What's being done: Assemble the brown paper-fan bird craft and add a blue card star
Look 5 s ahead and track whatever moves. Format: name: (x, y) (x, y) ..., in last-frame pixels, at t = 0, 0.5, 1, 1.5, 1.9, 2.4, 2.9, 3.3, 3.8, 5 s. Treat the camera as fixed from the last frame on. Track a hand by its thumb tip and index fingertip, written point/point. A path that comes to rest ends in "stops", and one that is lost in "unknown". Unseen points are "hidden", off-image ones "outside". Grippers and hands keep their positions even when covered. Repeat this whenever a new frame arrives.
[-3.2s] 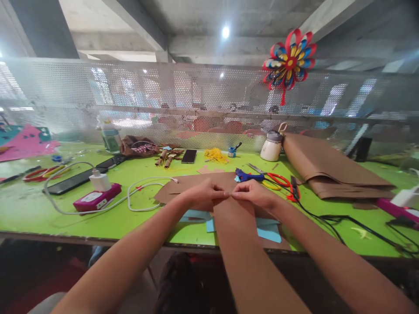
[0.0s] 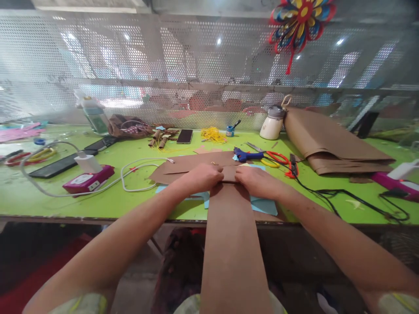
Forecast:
long brown paper strip: (232, 241) (230, 237) (232, 233) (235, 232) (242, 231) (242, 230) (247, 228) (240, 228) (247, 228) (240, 229)
left hand: (219, 183)/(215, 184) (227, 173)/(218, 182) (228, 173)/(222, 182) (228, 173)/(231, 176) (229, 172)/(231, 176) (229, 170)/(231, 170) (228, 170)/(225, 178) (227, 172)/(228, 176) (227, 172)/(217, 183) (221, 171)/(213, 178)
right hand: (240, 183)/(240, 185) (237, 180)/(238, 183) (235, 174)/(231, 174) (231, 170)/(234, 178) (232, 169)/(235, 174) (234, 167)/(231, 171) (235, 167)/(231, 169) (234, 168)/(230, 169) (235, 166)/(232, 168) (235, 166)/(239, 171)

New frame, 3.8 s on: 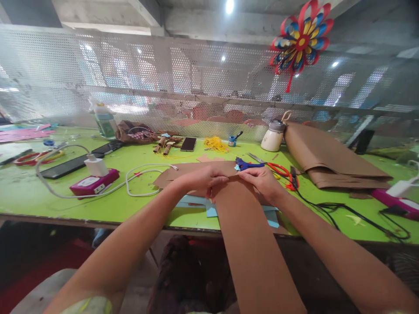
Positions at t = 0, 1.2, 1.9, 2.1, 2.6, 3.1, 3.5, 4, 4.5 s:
long brown paper strip: (249, 238) (243, 240) (223, 229) (222, 229) (222, 231) (237, 228) (260, 242) (261, 207) (237, 235)
left hand: (231, 182)/(221, 192) (224, 180)/(217, 186) (219, 173)/(213, 179) (220, 171)/(213, 178) (222, 174)/(214, 182) (232, 179)/(228, 184) (229, 171)/(230, 176) (227, 178)/(225, 184) (223, 184)/(220, 188)
right hand: (238, 176)/(235, 178) (238, 175)/(242, 180) (239, 175)/(242, 180) (240, 174)/(243, 180) (240, 176)/(242, 181) (242, 183)/(234, 174) (239, 181)/(237, 183) (231, 181)/(230, 183) (230, 183)/(230, 185)

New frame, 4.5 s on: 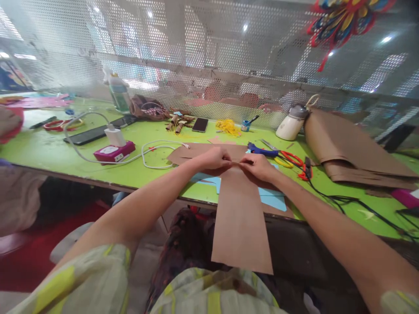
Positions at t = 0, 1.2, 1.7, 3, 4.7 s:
long brown paper strip: (240, 211) (240, 211) (239, 212) (231, 199) (233, 207)
left hand: (232, 164)/(228, 168) (232, 166)/(234, 167) (229, 165)/(234, 167) (220, 164)/(218, 168) unknown
right hand: (240, 164)/(238, 166) (242, 166)/(240, 168) (248, 168)/(247, 170) (243, 167)/(243, 169) (245, 166)/(245, 168)

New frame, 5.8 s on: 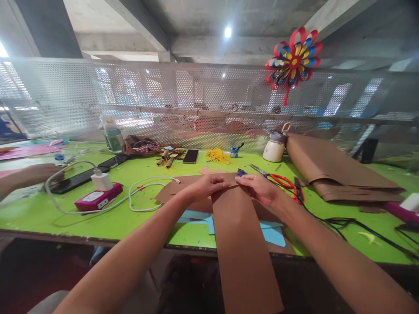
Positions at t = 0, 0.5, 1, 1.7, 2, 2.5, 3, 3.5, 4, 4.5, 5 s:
long brown paper strip: (241, 242) (248, 244) (251, 241) (252, 240) (250, 233) (256, 237) (258, 235) (257, 236) (257, 244) (232, 243) (228, 249)
left hand: (232, 185)/(222, 193) (234, 189)/(229, 198) (232, 186)/(229, 193) (235, 187)/(233, 194) (231, 184)/(227, 194) (231, 186)/(222, 200) (230, 185)/(223, 194) (231, 183)/(227, 192) (238, 194)/(237, 201) (231, 181)/(233, 192) (231, 196)/(229, 199)
right hand: (236, 179)/(240, 189) (235, 185)/(241, 189) (240, 179)/(240, 184) (237, 182)/(236, 185) (242, 177)/(239, 179) (242, 178)/(240, 180) (245, 177)/(242, 179) (246, 175)/(244, 177) (248, 198)/(238, 190) (242, 188)/(239, 191) (234, 195)/(232, 197)

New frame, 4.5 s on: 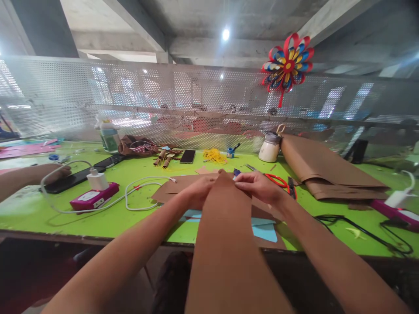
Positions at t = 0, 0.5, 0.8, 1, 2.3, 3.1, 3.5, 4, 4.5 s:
long brown paper strip: (226, 240) (223, 247) (231, 248) (230, 250) (229, 248) stops
left hand: (226, 180)/(228, 191) (226, 196)/(224, 198) (222, 197)/(223, 196) (221, 198)/(220, 198) (216, 197)/(214, 199) (213, 200)/(212, 200) (212, 201)/(211, 200) (221, 183)/(219, 190) (226, 192)/(218, 199)
right hand: (236, 187)/(233, 190) (229, 194)/(227, 196) (226, 196)/(225, 196) (228, 197)/(227, 199) (234, 200)/(234, 200) (234, 200)/(234, 201) (235, 203)/(232, 202) (235, 196)/(230, 195) (235, 194)/(229, 189)

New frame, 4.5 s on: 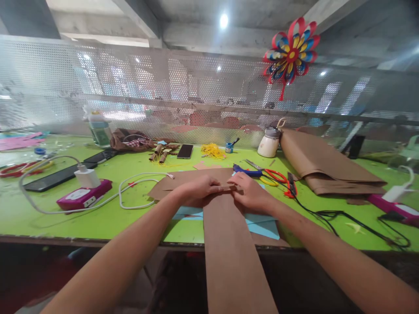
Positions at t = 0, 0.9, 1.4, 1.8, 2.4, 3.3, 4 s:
long brown paper strip: (230, 244) (233, 246) (239, 242) (239, 248) (234, 243) (259, 231) (225, 248)
left hand: (227, 189)/(218, 196) (227, 190)/(217, 195) (224, 188)/(215, 194) (226, 191)/(217, 197) (222, 186)/(218, 193) (222, 174)/(225, 182) (221, 197)/(222, 196)
right hand: (235, 191)/(229, 186) (230, 188)/(235, 194) (235, 185)/(239, 190) (228, 190)/(231, 195) (240, 181)/(233, 184) (229, 194)/(228, 195) (229, 196)/(227, 196)

